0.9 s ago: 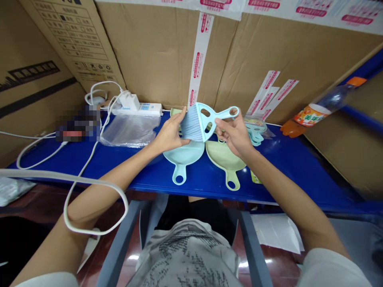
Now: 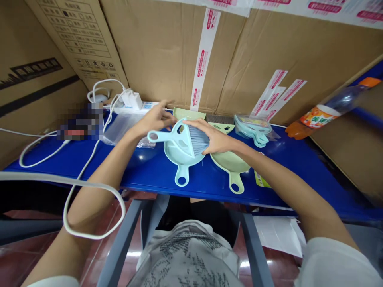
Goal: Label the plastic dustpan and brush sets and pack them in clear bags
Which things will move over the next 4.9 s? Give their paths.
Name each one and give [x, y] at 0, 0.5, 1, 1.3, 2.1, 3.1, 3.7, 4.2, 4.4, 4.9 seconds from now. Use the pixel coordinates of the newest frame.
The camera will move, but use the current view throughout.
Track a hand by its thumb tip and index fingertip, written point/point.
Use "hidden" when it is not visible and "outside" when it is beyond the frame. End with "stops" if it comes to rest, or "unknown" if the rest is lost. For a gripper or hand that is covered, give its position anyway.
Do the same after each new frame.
light blue hand brush: [187, 140] [187, 153] [192, 155] [192, 151] [181, 157] [210, 133] [221, 134] [214, 160] [207, 168] [187, 161]
light blue dustpan: [183, 158] [187, 164] [181, 159] [176, 153] [180, 159] [209, 136] [219, 135] [211, 161] [205, 169] [186, 163]
pale green dustpan: [231, 162] [231, 162] [231, 162] [231, 162] [231, 162] [231, 162] [231, 162] [231, 162] [231, 162] [238, 160]
left hand: [180, 127]/[180, 106] [176, 145]/[175, 138] [169, 141]/[172, 136] [162, 136]/[168, 135] [174, 139]/[172, 136] [191, 120]/[194, 130] [201, 142]/[197, 140] [198, 135]/[199, 125] [196, 149]/[200, 136] [175, 148]/[175, 140]
right hand: [199, 153]/[182, 123] [203, 157]/[180, 137] [205, 153]/[182, 142] [211, 145]/[182, 138] [207, 151]/[175, 146] [218, 134]/[219, 124] [226, 132]/[227, 124] [217, 151]/[210, 138] [210, 157]/[200, 144] [233, 158]/[234, 147]

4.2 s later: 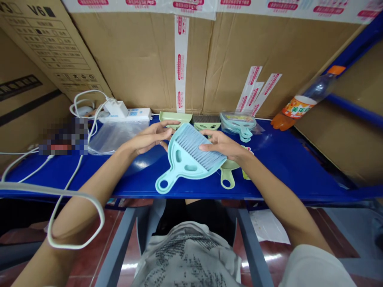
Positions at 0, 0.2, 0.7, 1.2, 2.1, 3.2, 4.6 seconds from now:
light blue hand brush: [188, 158] [184, 167] [172, 162] stops
light blue dustpan: [189, 159] [185, 168] [172, 165] stops
green brush with grey bristles: [207, 124] [207, 124] [207, 124] [207, 124] [207, 124] [207, 125] [200, 111]
pale green dustpan: [229, 163] [229, 163] [224, 156] [218, 160] stops
left hand: [177, 135]/[182, 126] [179, 149]/[184, 137] [161, 151]/[162, 143] [181, 165]/[192, 149] [176, 159]/[192, 154] [178, 159]/[194, 144] [180, 133]/[172, 104]
right hand: [197, 149]/[193, 138] [191, 156]/[184, 144] [219, 155]/[220, 144] [212, 163]/[216, 153] [214, 136]/[213, 137] [208, 139]/[210, 140] [223, 114]/[220, 123]

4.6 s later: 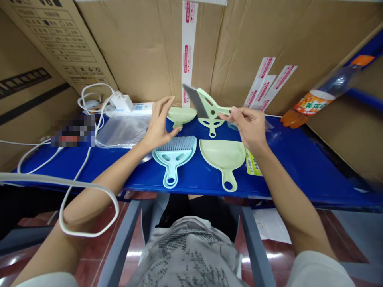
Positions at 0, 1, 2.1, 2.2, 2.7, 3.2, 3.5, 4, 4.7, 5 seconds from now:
green brush with grey bristles: [206, 105] [194, 124] [208, 112] [209, 112] [190, 122] [192, 120] [195, 118] [191, 132] [208, 134] [217, 154]
left hand: [185, 129]/[178, 98] [179, 132]/[180, 103] [170, 122]/[173, 122] [173, 122]/[174, 117] [195, 148]/[187, 100] [194, 145]/[181, 99] [190, 148]/[190, 106] [198, 165]/[189, 104] [191, 134]/[191, 124] [220, 184]/[225, 178]
right hand: [231, 108]/[228, 118] [229, 110]/[227, 124] [247, 96]/[244, 111] [247, 96]/[244, 111] [227, 115]/[222, 123] [233, 110]/[222, 110] [201, 153]/[203, 107] [195, 161]/[196, 115] [224, 153]/[210, 121] [233, 145]/[220, 132]

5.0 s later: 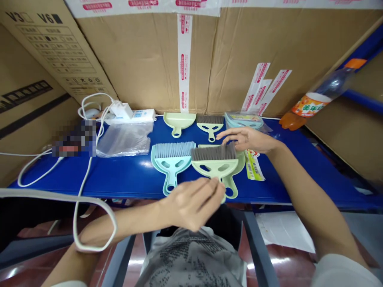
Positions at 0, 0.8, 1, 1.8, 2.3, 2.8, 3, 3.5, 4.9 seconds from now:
green brush with grey bristles: [215, 162] [225, 160] [219, 162] [221, 159] [218, 161] [216, 162] [216, 161] [217, 156] [217, 156]
yellow-green paper label: [254, 165] [254, 165] [254, 165] [254, 165] [254, 165] [254, 165] [254, 165] [252, 162] [260, 143]
left hand: [220, 192]/[223, 186] [232, 203]/[237, 189] [231, 198]/[234, 185] [234, 201]/[236, 187] [229, 202]/[232, 190] [229, 200]/[228, 193] [228, 193]/[226, 188] [217, 193]/[214, 175] [177, 188]/[170, 180]
right hand: [231, 150]/[218, 138] [234, 140]/[225, 140] [239, 151]/[226, 152] [236, 177]/[220, 171] [229, 178]/[213, 172] [228, 179]/[212, 173] [249, 168]/[237, 160] [247, 153]/[251, 147] [270, 139]/[283, 135]

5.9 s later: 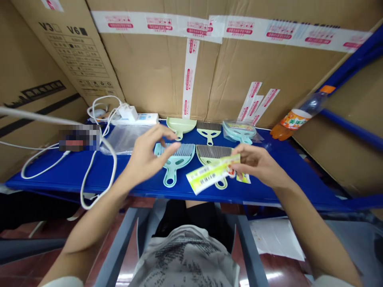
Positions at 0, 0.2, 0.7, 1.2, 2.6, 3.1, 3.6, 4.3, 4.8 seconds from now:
yellow-green paper label: [214, 173] [198, 127] [193, 126] [191, 137] [175, 148] stops
left hand: [179, 142]/[177, 141] [185, 123]/[183, 126] [173, 146]/[172, 143] [170, 154]/[175, 146] [175, 143]/[175, 143] [177, 148]/[174, 148] [173, 146]/[171, 144] [175, 143]/[175, 143] [175, 144]/[174, 144]
right hand: [229, 167]/[229, 159] [206, 135]/[205, 124] [196, 134]/[200, 129] [197, 139]/[197, 138] [182, 144]/[177, 145] [188, 136]/[184, 139] [191, 146]/[186, 148] [189, 137]/[182, 137] [196, 139]/[187, 142]

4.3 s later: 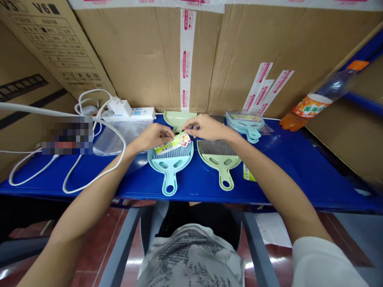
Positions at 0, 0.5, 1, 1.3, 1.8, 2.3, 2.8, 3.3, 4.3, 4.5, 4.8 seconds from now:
yellow-green paper label: [173, 143] [172, 144] [166, 147] [165, 149] [165, 149] [165, 148] [173, 147] stops
left hand: [174, 141]/[174, 140] [174, 141]/[173, 141] [170, 142]/[173, 141] [166, 142]/[172, 142] [168, 143]/[173, 142] [167, 144]/[172, 144] [175, 143]/[179, 143] [167, 143]/[167, 142] [178, 152]/[183, 145] [177, 151]/[183, 147] [176, 151]/[180, 146]
right hand: [189, 132]/[181, 132] [197, 135]/[187, 138] [178, 147]/[178, 150] [177, 148]/[178, 151] [178, 147]/[178, 150] [177, 148]/[178, 150] [186, 139]/[181, 144] [193, 141]/[186, 143] [198, 149]/[191, 146] [198, 145]/[191, 150] [191, 145]/[185, 151]

